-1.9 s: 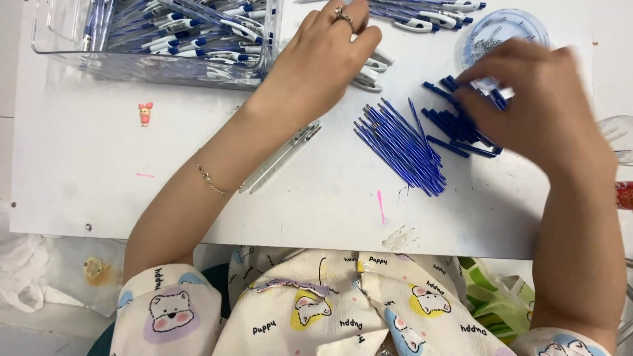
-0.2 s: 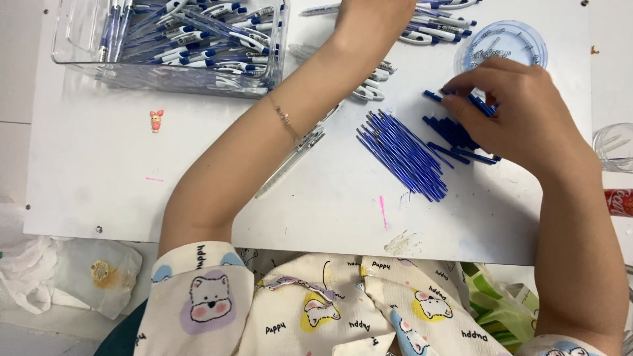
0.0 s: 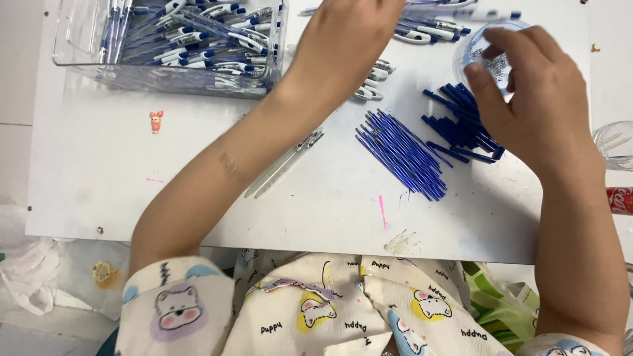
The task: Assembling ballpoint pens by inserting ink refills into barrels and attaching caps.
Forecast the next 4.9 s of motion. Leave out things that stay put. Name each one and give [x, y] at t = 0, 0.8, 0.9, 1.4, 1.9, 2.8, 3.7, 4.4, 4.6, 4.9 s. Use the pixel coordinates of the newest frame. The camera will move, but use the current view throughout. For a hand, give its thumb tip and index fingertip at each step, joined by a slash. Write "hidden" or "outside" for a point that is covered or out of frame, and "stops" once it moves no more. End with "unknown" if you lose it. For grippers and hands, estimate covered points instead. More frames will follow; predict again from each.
clear pen with white clip: hidden [393, 82] [390, 86] [382, 75] [333, 66] [313, 95] [370, 82] [352, 78] [355, 79] [362, 91]
dark blue plastic pen plunger: hidden [460, 80] [459, 84] [488, 72] [522, 80] [403, 114] [407, 141] [447, 108] [458, 100] [474, 87]
thin blue ink refill: hidden [372, 83] [369, 86] [364, 76] [326, 64] [396, 135] [400, 135] hidden hidden hidden
right hand: [474, 69]/[478, 46] [466, 76]/[461, 82] [464, 77]/[458, 81] [509, 70]/[504, 65] [549, 54]/[535, 71] [408, 112]/[424, 126] [411, 120]/[429, 137] [416, 147]/[434, 170] [437, 131]/[450, 154] [512, 82]/[497, 88]

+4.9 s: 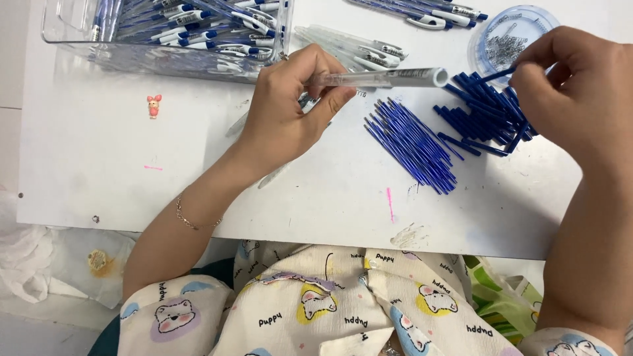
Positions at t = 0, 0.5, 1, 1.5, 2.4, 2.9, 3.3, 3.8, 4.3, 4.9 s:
clear pen with white clip: [379, 78] [382, 89] [419, 151] [371, 68] [361, 39] stops
clear pen with white clip: hidden hidden hidden hidden [424, 8] [424, 8] [426, 18] [410, 42] [398, 71] [414, 80]
dark blue plastic pen plunger: hidden hidden hidden hidden hidden hidden hidden hidden [462, 72] [503, 69]
left hand: [352, 87]/[314, 96] [356, 95]/[320, 102] [380, 127]/[354, 134] [336, 65]/[336, 68] [307, 44]/[313, 44] [316, 58]/[321, 41] [333, 67]/[324, 62] [386, 62]/[406, 37] [369, 50]/[384, 54] [386, 82]/[395, 71]
right hand: [533, 73]/[516, 78] [493, 122]/[502, 119] [407, 127]/[396, 124] [481, 93]/[488, 76] [461, 121]/[457, 112] [465, 48]/[459, 20] [459, 39]/[461, 28] [466, 53]/[460, 52] [462, 66]/[466, 73] [521, 62]/[529, 63]

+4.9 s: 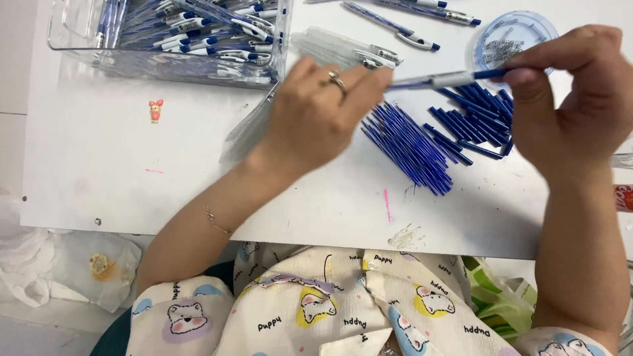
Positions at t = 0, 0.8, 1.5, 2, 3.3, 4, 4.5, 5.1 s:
clear pen with white clip: [408, 84] [357, 93] [362, 99] [347, 81] [341, 73] [348, 61] [352, 47] [375, 45]
clear pen with white clip: [393, 27] [393, 27] [393, 27] [393, 27] [393, 27] [393, 27] [393, 27] [414, 19]
thin blue ink refill: [405, 85] [370, 101] [385, 116] [396, 126] hidden hidden hidden hidden
bunch of empty clear pen barrels: [351, 51] [351, 51] [351, 51] [351, 51] [351, 51] [351, 51] [351, 51] [376, 63]
left hand: [381, 86]/[389, 75] [348, 65]/[343, 85] [357, 70]/[350, 94] [343, 45]/[335, 74] [327, 36]/[326, 63] [331, 49]/[342, 57] [300, 60]/[335, 50] [302, 63]/[373, 37]
right hand: [511, 66]/[520, 67] [508, 117]/[514, 114] [432, 153]/[434, 135] [401, 147]/[397, 138] [405, 117]/[386, 123] [521, 57]/[518, 43] [462, 56]/[461, 40] [455, 31]/[459, 27]

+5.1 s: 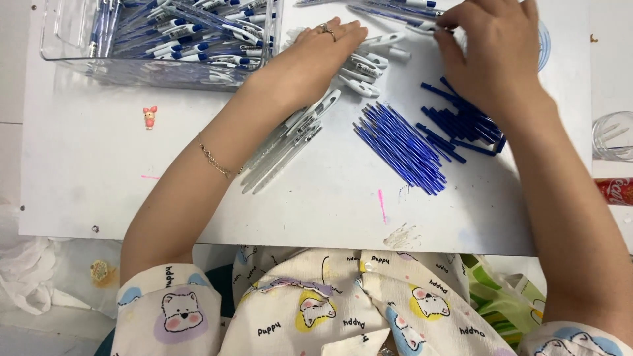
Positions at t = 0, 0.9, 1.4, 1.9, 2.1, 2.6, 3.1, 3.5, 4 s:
clear pen with white clip: [398, 20] outside [471, 1] [423, 27] [393, 60] [381, 68] [371, 79] [356, 80] [342, 73]
dark blue plastic pen plunger: hidden hidden hidden hidden hidden hidden hidden [432, 80] [443, 67]
thin blue ink refill: hidden hidden hidden hidden hidden [376, 64] [372, 75] [364, 76] [344, 67]
bunch of empty clear pen barrels: [356, 66] [366, 67] [368, 66] [339, 67] stops
left hand: [292, 66]/[362, 37] [345, 87]/[374, 35] [360, 74]/[375, 27] unknown
right hand: [443, 29]/[446, 26] outside/[527, 1] [526, 5]/[520, 2] [494, 24]/[491, 19] [455, 46]/[461, 52] [463, 51]/[465, 70] [448, 66]/[452, 67] [418, 84]/[433, 79] [448, 51]/[462, 76]

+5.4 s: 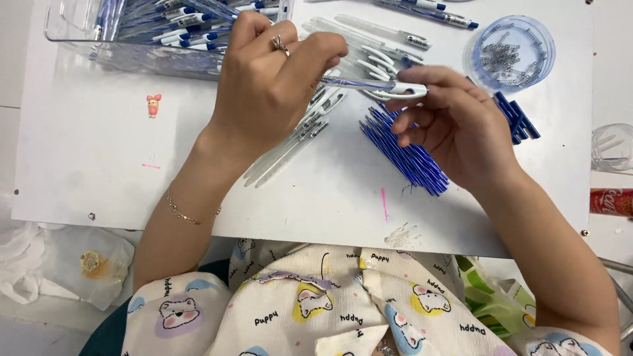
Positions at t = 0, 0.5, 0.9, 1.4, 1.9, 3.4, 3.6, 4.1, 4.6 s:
clear pen with white clip: [358, 85] [331, 81] [286, 45] [360, 117] [336, 101] [356, 128] [371, 150] [397, 112] [406, 87]
dark blue plastic pen plunger: hidden hidden hidden hidden hidden [399, 87] [404, 91] [534, 13] [465, 41]
thin blue ink refill: [356, 84] [379, 109] [397, 104] [393, 109] hidden hidden hidden hidden hidden
left hand: [332, 44]/[335, 52] [295, 22]/[310, 46] outside/[211, 0] [365, 84]/[367, 67] [349, 60]/[343, 70] [363, 88]/[359, 97] [380, 111]/[373, 112] [369, 118]/[374, 81] [353, 84]/[367, 78]
right hand: [428, 93]/[401, 76] [406, 101]/[383, 103] [416, 109]/[400, 105] [415, 122]/[396, 109] [418, 138]/[402, 123] [374, 130]/[382, 103] [380, 120]/[383, 111] [505, 47]/[515, 42] [463, 68]/[437, 74]

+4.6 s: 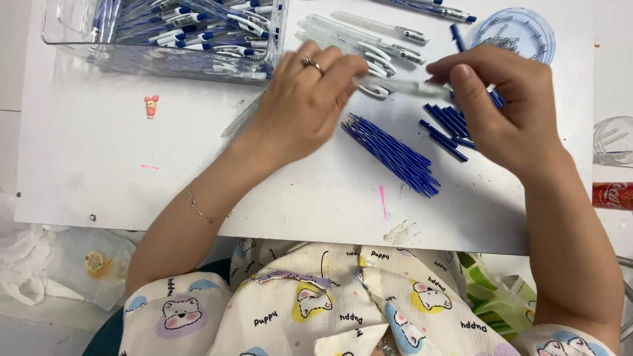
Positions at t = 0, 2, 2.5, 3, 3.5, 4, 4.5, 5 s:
clear pen with white clip: [424, 8] hidden [393, 74] [382, 85] [384, 80] [356, 89] [337, 69] [328, 69]
dark blue plastic pen plunger: [471, 19] hidden [456, 71] [443, 88] [442, 81] [426, 99] [445, 71] [398, 128]
right hand: [457, 67]/[432, 73] [458, 85]/[466, 67] [463, 69]/[463, 78] [449, 79]/[445, 86] [456, 70]/[451, 78] [430, 106]/[434, 92] [466, 64]/[466, 78] [401, 128]/[418, 129]

